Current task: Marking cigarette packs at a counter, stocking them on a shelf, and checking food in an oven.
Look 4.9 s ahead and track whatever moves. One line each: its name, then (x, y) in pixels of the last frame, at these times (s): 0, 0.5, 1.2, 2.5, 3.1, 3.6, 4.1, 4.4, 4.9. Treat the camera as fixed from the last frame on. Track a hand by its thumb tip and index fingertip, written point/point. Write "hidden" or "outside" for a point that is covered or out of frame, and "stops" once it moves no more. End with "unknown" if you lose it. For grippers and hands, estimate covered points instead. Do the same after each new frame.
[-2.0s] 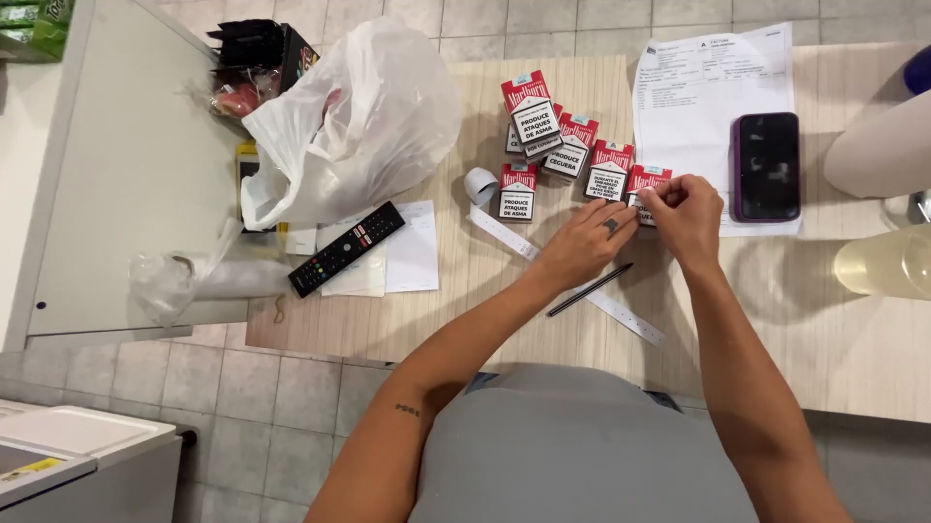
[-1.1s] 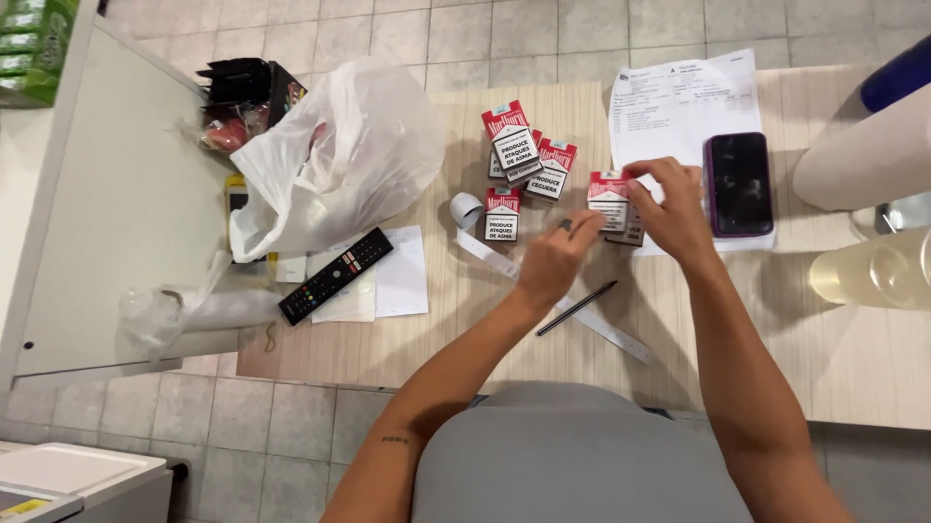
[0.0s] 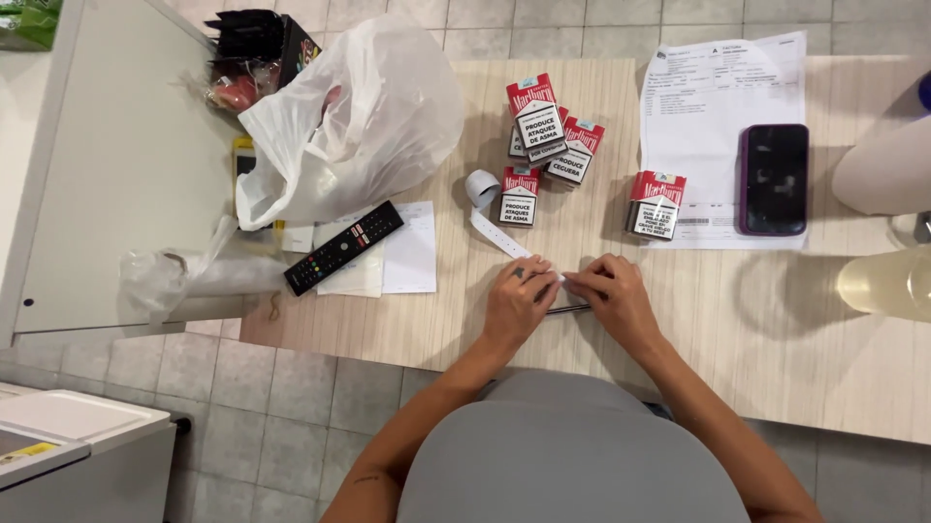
black pen: (569, 308) (569, 308) (569, 308) (616, 358) (747, 263) (699, 258) stops
white label strip with roll: (557, 276) (560, 278) (563, 288) (562, 287) (562, 287) (562, 287) (562, 287) (562, 287) (539, 288)
Marlboro pack with asthma warning: (535, 112) (535, 112) (535, 112) (535, 112) (535, 112) (537, 119) (600, 233) (592, 238) (592, 238)
left hand: (560, 282)/(554, 276) (560, 278)/(554, 276) (612, 264)/(608, 260) (628, 255)/(654, 229) (565, 237)/(564, 211) (541, 175)/(521, 61) (594, 279)/(599, 187) (586, 268)/(576, 203) (546, 284)/(535, 271)
right hand: (569, 285)/(568, 280) (571, 284)/(570, 279) (643, 250)/(643, 251) (649, 358)/(644, 336) (750, 296)/(751, 298) (698, 285)/(718, 288) (700, 283)/(720, 286) (702, 289)/(711, 296) (566, 286)/(556, 281)

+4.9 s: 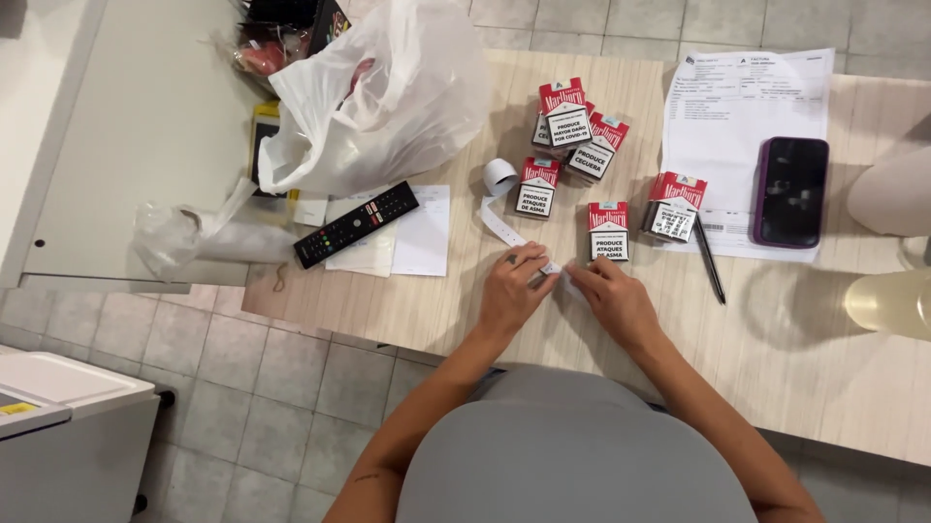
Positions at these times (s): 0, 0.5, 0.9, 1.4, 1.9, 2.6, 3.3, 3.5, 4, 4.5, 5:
white label strip with roll: (557, 272) (557, 273) (577, 282) (577, 277) (566, 273) (529, 243) (556, 267) (553, 267) (572, 282) (582, 290) (582, 290)
Marlboro pack with asthma warning: (537, 187) (537, 187) (537, 187) (537, 187) (539, 191) (616, 224) stops
left hand: (558, 274)/(548, 261) (550, 265)/(548, 261) (607, 229)/(611, 232) (610, 230)/(611, 233) (553, 226)/(561, 176) (614, 267)/(629, 215) (554, 271)/(543, 253) (546, 264)/(545, 257) (578, 273)/(566, 266) (601, 268)/(608, 211) (597, 261)/(602, 217)
right hand: (579, 277)/(569, 272) (580, 276)/(566, 273) (590, 292)/(586, 288) (589, 289)/(589, 290) (587, 290)/(586, 289) (594, 293)/(591, 292) (576, 295)/(569, 279) (573, 298)/(566, 281) (609, 283)/(597, 291) (623, 230)/(631, 228) (614, 227)/(635, 230)

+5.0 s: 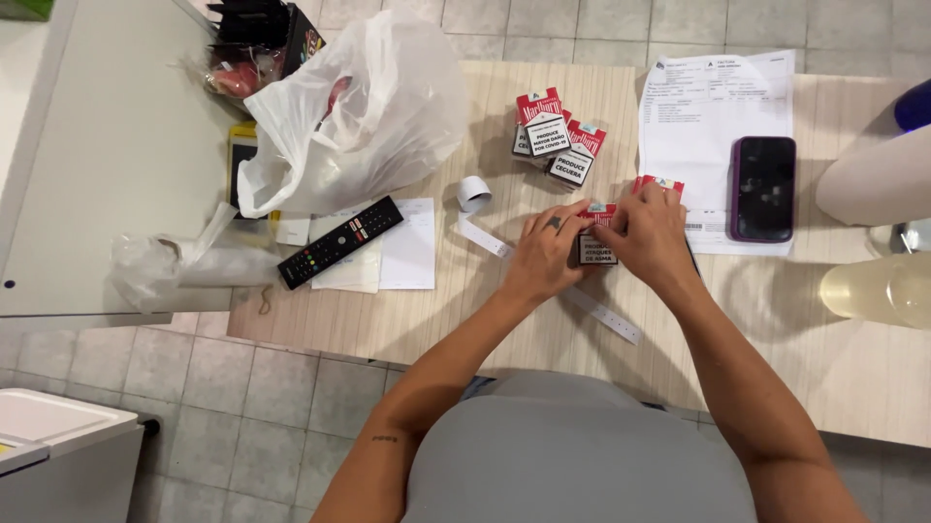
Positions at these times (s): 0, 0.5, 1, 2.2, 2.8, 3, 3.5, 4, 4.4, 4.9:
white label strip with roll: (573, 296) (573, 296) (541, 271) (541, 287) (571, 309) (571, 309) (571, 309) (530, 273) (522, 276) (512, 278)
Marlboro pack with blindness warning: (577, 154) (579, 149) (605, 225) (600, 226) stops
Marlboro pack with long warning text: hidden hidden (571, 160) (571, 160) (571, 160) (571, 160) (571, 160) (567, 157) (595, 161) (535, 235)
left hand: (585, 267)/(587, 224) (582, 261)/(563, 236) (509, 272)/(512, 270) (548, 282)/(532, 283) (587, 265)/(595, 247) (590, 253)/(594, 248) (581, 251)/(595, 245) (565, 284)/(566, 270) (513, 285)/(516, 286) (506, 270)/(487, 243)
right hand: (599, 232)/(620, 235) (568, 190)/(587, 113) (605, 266)/(602, 188) (563, 289)/(554, 300) (616, 220)/(620, 220) (613, 220)/(617, 221) (611, 225)/(612, 191) (565, 192)/(590, 130) (573, 218)/(616, 130) (542, 236)/(537, 206)

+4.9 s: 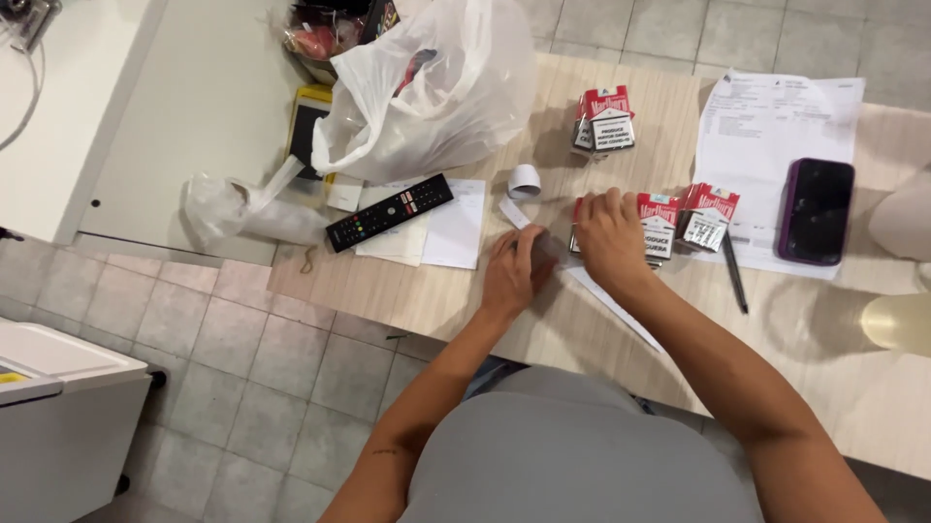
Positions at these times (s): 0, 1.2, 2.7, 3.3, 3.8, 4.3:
white label strip with roll: (564, 261) (560, 258) (560, 258) (560, 258) (563, 261) (548, 251)
Marlboro pack with COVID warning: (610, 118) (610, 118) (610, 118) (615, 145) (593, 220) (593, 220)
left hand: (555, 256)/(540, 227) (584, 223)/(585, 224) (559, 177)/(578, 162) (604, 191)/(624, 87) (564, 238)/(570, 191) (537, 250)/(533, 239)
right hand: (591, 229)/(591, 198) (579, 278)/(584, 243) (580, 273)/(584, 242) (581, 279)/(581, 254) (579, 282)/(574, 277) (570, 278)/(561, 268)

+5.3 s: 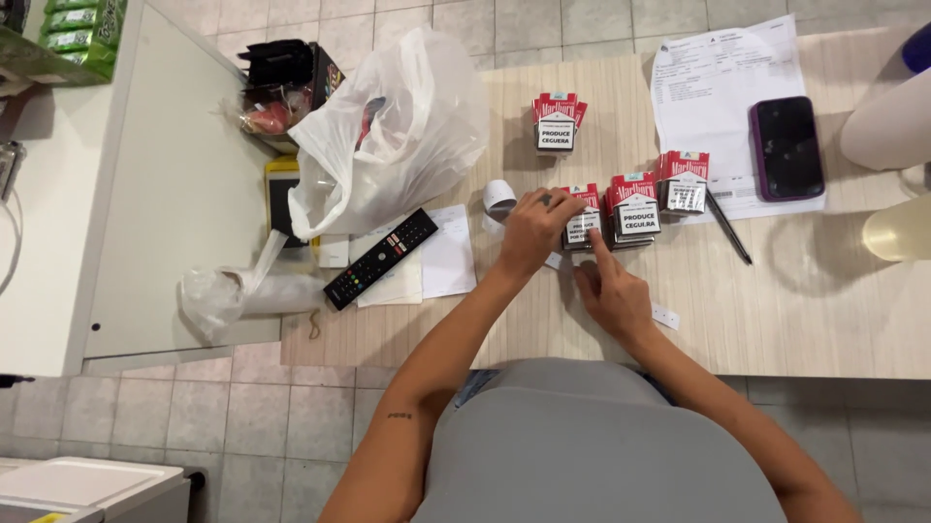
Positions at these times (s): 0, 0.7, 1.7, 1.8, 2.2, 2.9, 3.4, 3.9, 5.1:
black pen: (729, 227) (729, 227) (729, 227) (729, 227) (729, 227) (729, 227) (741, 232) (661, 304) (711, 321)
white label strip with roll: (554, 261) (554, 261) (554, 261) (554, 261) (554, 261) (554, 261) (554, 261) (556, 268) (574, 276)
Marlboro pack with blindness warning: (556, 123) (556, 123) (619, 118) (619, 111) (580, 99) (576, 128) stops
Marlboro pack with COVID warning: hidden hidden (553, 104) (553, 104) (553, 104) (549, 135) (542, 140) stops
left hand: (578, 205)/(582, 205) (555, 213)/(568, 217) (618, 161)/(650, 62) (624, 156)/(645, 51) (602, 144)/(603, 41) (554, 177)/(557, 84) (474, 258)/(483, 241) (492, 217)/(497, 163) (546, 234)/(532, 272)
right hand: (577, 272)/(588, 229) (577, 269)/(586, 228) (582, 272)/(583, 240) (582, 271)/(583, 241) (581, 271)/(587, 241) (671, 253)/(675, 247) (756, 245)/(765, 244) (626, 315)/(635, 301) (682, 341)/(678, 337)

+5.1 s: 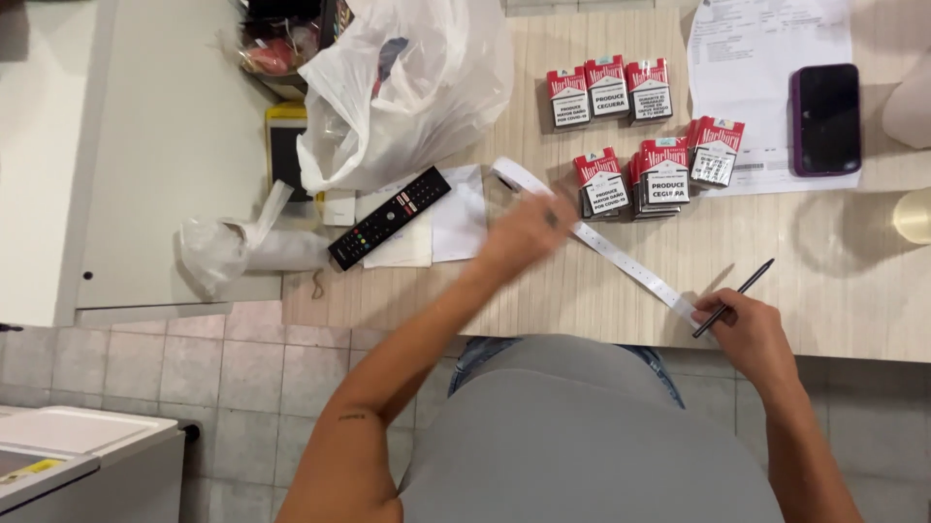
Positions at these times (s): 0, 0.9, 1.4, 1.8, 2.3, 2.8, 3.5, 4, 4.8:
black pen: (733, 298) (650, 262) (629, 266) (622, 266) (625, 265) (626, 265) (628, 265) (618, 258) (617, 258)
white label strip with roll: (599, 244) (582, 245) (575, 242) (571, 239) (575, 240) (574, 239) (574, 240) (566, 235) (565, 236)
left hand: (573, 198)/(555, 238) (582, 290)/(585, 257) (581, 291)/(575, 271) stops
right hand: (701, 316)/(697, 312) (612, 242)/(621, 233) (590, 246)/(592, 248) (586, 247)/(589, 255) (589, 245)/(592, 254) (591, 245)/(593, 251) (597, 242)/(597, 248) (582, 240)/(583, 244) (582, 243)/(582, 246)

